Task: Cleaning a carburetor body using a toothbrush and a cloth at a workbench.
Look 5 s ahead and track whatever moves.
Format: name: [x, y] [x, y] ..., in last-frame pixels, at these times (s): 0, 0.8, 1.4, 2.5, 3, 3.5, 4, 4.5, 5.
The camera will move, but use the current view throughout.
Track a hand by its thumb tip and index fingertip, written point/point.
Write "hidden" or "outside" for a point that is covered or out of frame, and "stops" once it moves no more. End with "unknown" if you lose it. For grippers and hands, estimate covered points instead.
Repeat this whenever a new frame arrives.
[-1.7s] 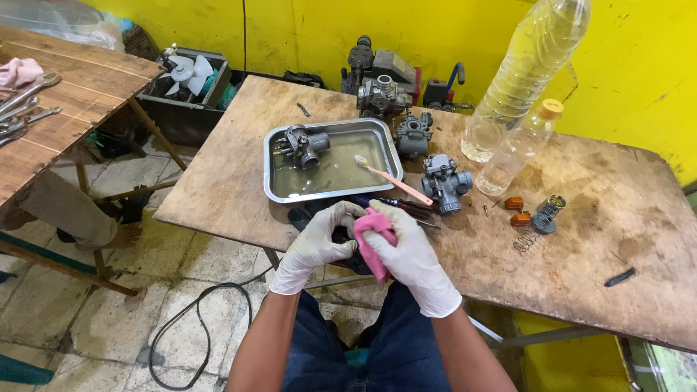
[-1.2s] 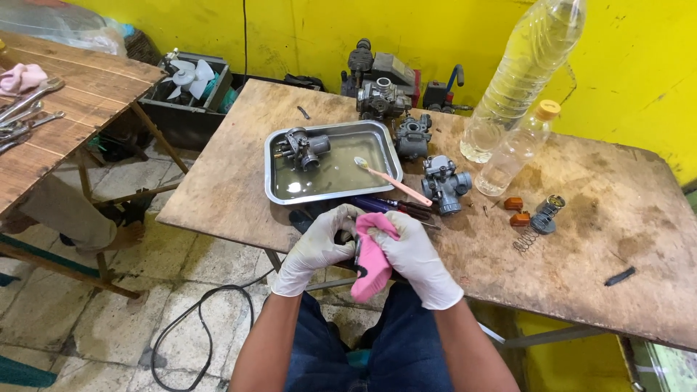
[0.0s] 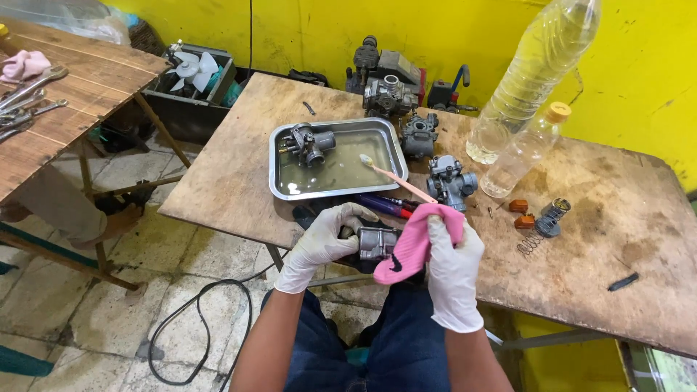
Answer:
pink cloth: [416, 240] [369, 245] [381, 249] [368, 243] [379, 241] [378, 241] [408, 229] [373, 240] [377, 233]
grey metal carburetor float bowl: [375, 243] [359, 233] [366, 233] [354, 233] [368, 229] [365, 226] [372, 228] [358, 227] [356, 230]
left hand: [357, 247]/[374, 220] [357, 231]/[371, 214] [368, 253]/[376, 214] [352, 223]/[369, 213] [372, 260]/[376, 213] [375, 257]/[378, 210] stops
right hand: [426, 214]/[426, 214] [357, 252]/[363, 223] [380, 222]/[378, 214] [364, 222]/[366, 204] [380, 220]/[379, 204] [364, 239]/[371, 206] [423, 213]/[415, 195] [387, 225]/[378, 209] [367, 231]/[363, 219]

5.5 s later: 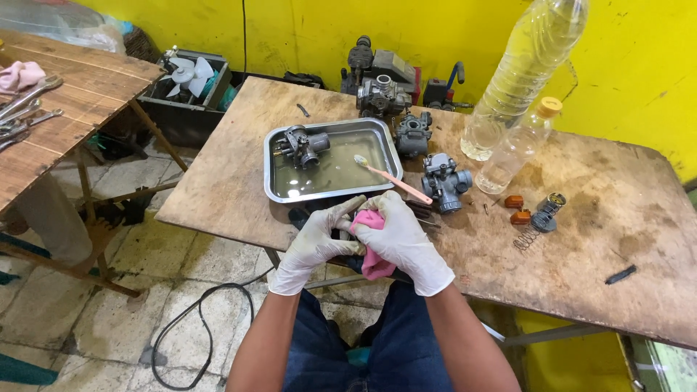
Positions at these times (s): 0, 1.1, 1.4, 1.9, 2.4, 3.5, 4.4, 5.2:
pink cloth: [372, 242] [376, 239] [384, 237] [397, 234] [370, 248] [366, 248] [359, 238] [350, 243]
grey metal carburetor float bowl: [350, 228] [359, 223] [366, 219] [359, 224] [344, 231] [341, 233] [342, 225] [329, 215]
left hand: [370, 253]/[369, 194] [371, 256]/[369, 205] [368, 242]/[366, 198] [348, 212]/[360, 195] [340, 206]/[355, 199] [338, 204]/[351, 205] [334, 198]/[350, 196] [315, 187]/[322, 177]
right hand: [355, 229]/[359, 213] [368, 207]/[371, 202] [396, 213]/[389, 206] [416, 207]/[410, 206] [358, 225]/[361, 213] [347, 236]/[353, 213] [335, 247]/[342, 209] [323, 243]/[338, 203]

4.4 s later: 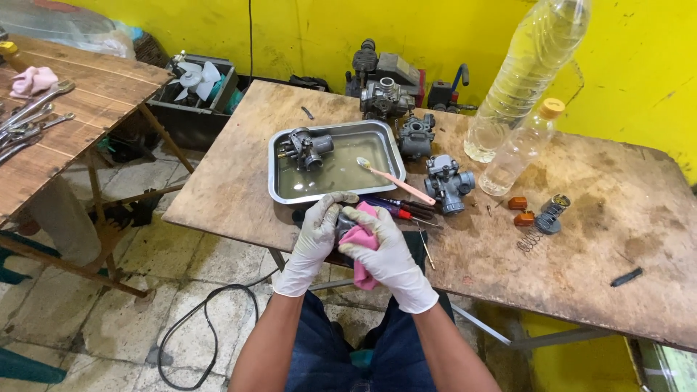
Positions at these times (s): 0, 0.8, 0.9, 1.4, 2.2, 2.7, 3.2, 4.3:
pink cloth: [362, 240] [353, 244] [353, 244] [362, 247] [356, 250] [358, 229] [355, 238] [347, 224]
grey metal carburetor float bowl: [344, 226] [332, 216] [332, 216] [321, 220] [329, 220] [338, 222] [342, 225] [333, 225]
left hand: [337, 199]/[352, 197] [318, 189]/[325, 179] [318, 189]/[326, 178] [310, 196]/[317, 181] [320, 195]/[329, 181] [327, 205]/[336, 191] [340, 206]/[353, 190] [326, 203]/[341, 188]
right hand: [337, 248]/[345, 211] [326, 244]/[341, 204] [327, 244]/[341, 203] [345, 228]/[349, 203] [342, 227]/[345, 201] [346, 208]/[361, 187] [353, 200]/[347, 201] [336, 223]/[345, 197]

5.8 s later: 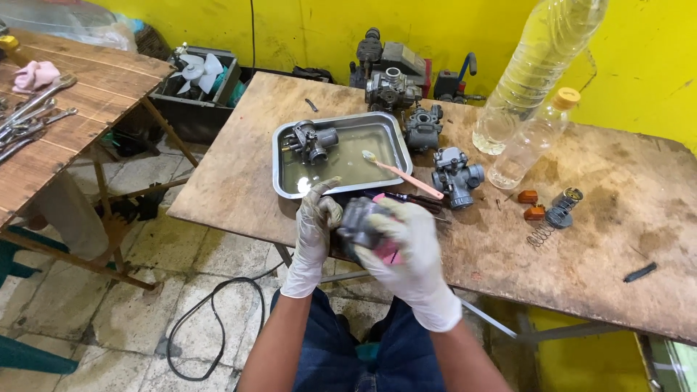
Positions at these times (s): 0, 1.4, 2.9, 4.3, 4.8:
grey metal carburetor float bowl: [360, 222] [614, 210] stops
pink toothbrush: [403, 174] [403, 174] [377, 168] [364, 160] [356, 158]
grey carburetor body with brass jets: [311, 142] [311, 142] [318, 135] [337, 153] [339, 155]
left hand: [311, 191]/[336, 177] [287, 199]/[319, 178] [335, 143]/[318, 122] [339, 181]/[338, 127] [336, 177]/[342, 127]
right hand: [353, 241]/[366, 218] [649, 211]/[671, 193] [401, 188]/[391, 177] [388, 193]/[376, 175] [383, 190]/[366, 168]

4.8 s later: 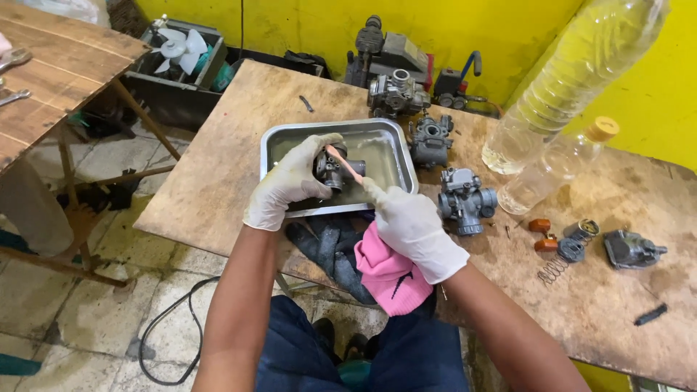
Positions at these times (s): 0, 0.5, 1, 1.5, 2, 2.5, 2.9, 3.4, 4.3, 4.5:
pink toothbrush: [355, 174] [377, 186] [362, 192] [381, 190] [374, 182] [386, 184] [371, 186] [373, 180] [357, 186] [356, 186]
right hand: [382, 211]/[365, 185] [406, 222]/[386, 195] [383, 234]/[369, 201] [396, 235]/[388, 209] [384, 220]/[373, 188] [400, 222]/[391, 198] [380, 223]/[381, 217] [380, 218]/[372, 196] [367, 223]/[366, 202] [364, 222]/[364, 204]

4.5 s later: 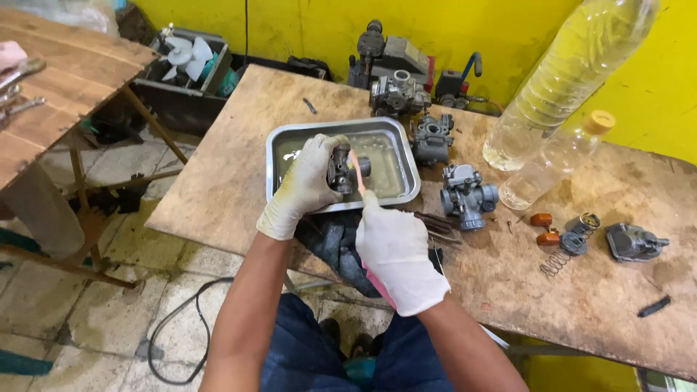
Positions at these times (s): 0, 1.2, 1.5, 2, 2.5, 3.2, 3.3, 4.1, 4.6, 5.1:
pink toothbrush: [362, 183] [381, 176] [384, 178] [389, 178] [369, 178] [368, 171] [370, 177] [371, 173] [394, 187] [394, 195]
left hand: [339, 196]/[346, 143] [336, 195]/[343, 140] [336, 196]/[344, 140] [347, 201]/[343, 141] [348, 194]/[341, 139] [349, 196]/[344, 141] [350, 192]/[343, 138] [341, 191]/[346, 130] stops
right hand: [369, 218]/[369, 201] [389, 210]/[381, 187] [391, 209]/[382, 182] [403, 199]/[393, 174] [386, 215]/[376, 189] [376, 205]/[370, 188] [382, 210]/[372, 192] [403, 202]/[382, 182] [428, 211]/[413, 188] [419, 210]/[417, 189]

